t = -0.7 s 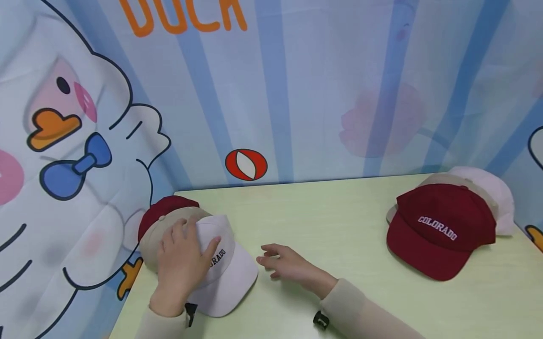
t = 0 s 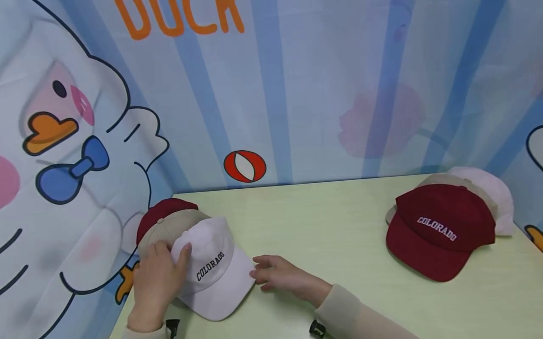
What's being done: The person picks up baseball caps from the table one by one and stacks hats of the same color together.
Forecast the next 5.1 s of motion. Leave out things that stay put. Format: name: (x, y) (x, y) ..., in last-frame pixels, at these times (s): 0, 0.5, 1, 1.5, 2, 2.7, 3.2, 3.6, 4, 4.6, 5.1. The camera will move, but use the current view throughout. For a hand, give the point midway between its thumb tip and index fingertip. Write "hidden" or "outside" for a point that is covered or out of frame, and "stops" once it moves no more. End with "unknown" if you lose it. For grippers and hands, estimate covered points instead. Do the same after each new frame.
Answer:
white Colorado baseball cap: (210, 265) (212, 263) (235, 240) (266, 226) (274, 226) (271, 219) (267, 217) (265, 218) (263, 218) (261, 216) (254, 216)
left hand: (187, 245) (192, 235) (215, 207) (250, 190) (260, 188) (262, 182) (257, 183) (251, 186) (245, 193) (246, 192) (263, 183)
right hand: (253, 260) (253, 260) (271, 225) (290, 191) (292, 195) (291, 191) (289, 191) (293, 198) (291, 198) (290, 197) (301, 198)

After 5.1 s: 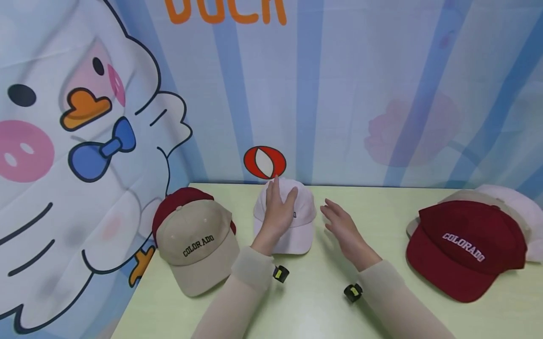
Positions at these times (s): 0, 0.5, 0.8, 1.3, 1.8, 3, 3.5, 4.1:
dark red Colorado baseball cap: (466, 248) (466, 248) (466, 248) (466, 248) (466, 248) (472, 252) (477, 251) (439, 237)
left hand: (284, 181) (328, 198) (349, 209) (380, 219) (404, 224) (420, 231) (418, 231) (388, 224)
right hand: (320, 200) (349, 208) (371, 219) (404, 230) (467, 237) (498, 260) (504, 258) (461, 235)

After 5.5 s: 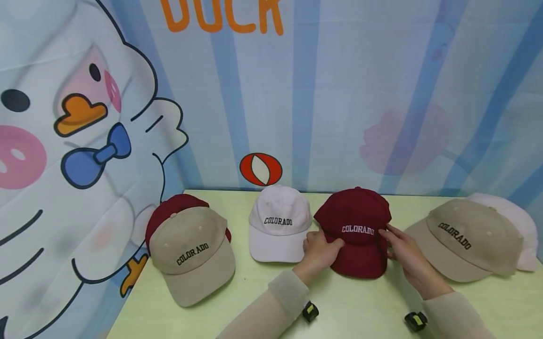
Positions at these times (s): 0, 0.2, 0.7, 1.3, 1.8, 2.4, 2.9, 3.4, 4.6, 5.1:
left hand: (331, 232) (329, 233) (326, 231) (326, 225) (349, 226) (389, 234) (396, 234) (396, 230) (401, 230) (402, 230)
right hand: (375, 220) (371, 220) (368, 221) (372, 221) (383, 227) (426, 236) (480, 233) (513, 227) (495, 221) (502, 218)

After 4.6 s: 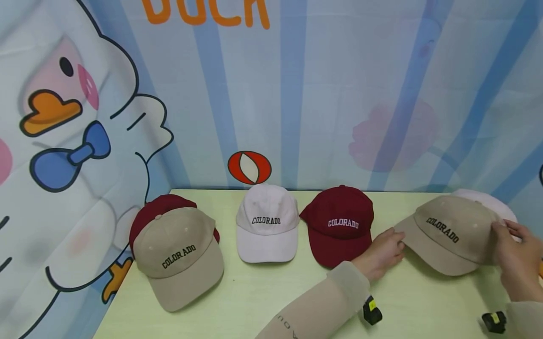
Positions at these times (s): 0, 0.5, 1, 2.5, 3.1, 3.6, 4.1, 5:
beige Colorado baseball cap: (451, 234) (454, 232) (448, 235) (352, 276) (321, 291) (309, 295) (305, 295) (311, 294)
left hand: (390, 226) (391, 227) (385, 232) (317, 219) (296, 239) (287, 237) (282, 237) (273, 229)

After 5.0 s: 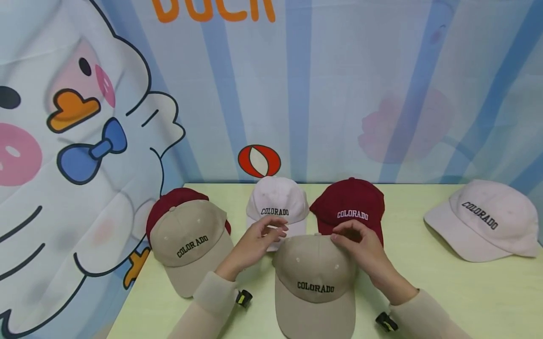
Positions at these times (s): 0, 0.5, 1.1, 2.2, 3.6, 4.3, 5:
beige Colorado baseball cap: (190, 246) (190, 246) (190, 246) (196, 246) (225, 247) (285, 270) (315, 283)
left hand: (282, 221) (246, 217) (199, 218) (164, 221) (195, 204) (256, 220) (289, 229)
right hand: (328, 227) (307, 226) (252, 246) (234, 259) (272, 230) (303, 206) (329, 228)

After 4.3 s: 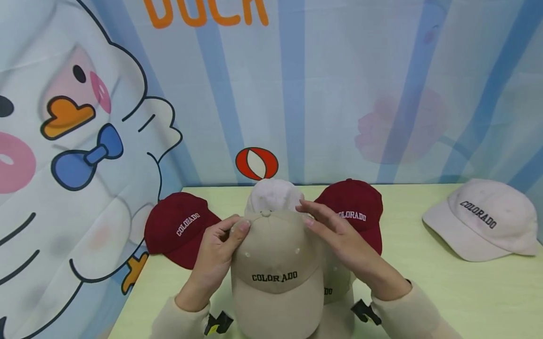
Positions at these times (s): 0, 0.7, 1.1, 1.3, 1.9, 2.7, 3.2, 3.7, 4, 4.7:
beige Colorado baseball cap: (277, 274) (309, 287) (313, 290) (313, 290) (312, 289) (311, 289) (312, 285) stops
left hand: (252, 223) (286, 232) (293, 237) (293, 239) (292, 242) (286, 243) (256, 232) (215, 221) (188, 214) (154, 215)
right hand: (299, 208) (326, 230) (332, 234) (333, 236) (334, 236) (336, 236) (296, 243) (245, 246) (229, 251) (224, 250)

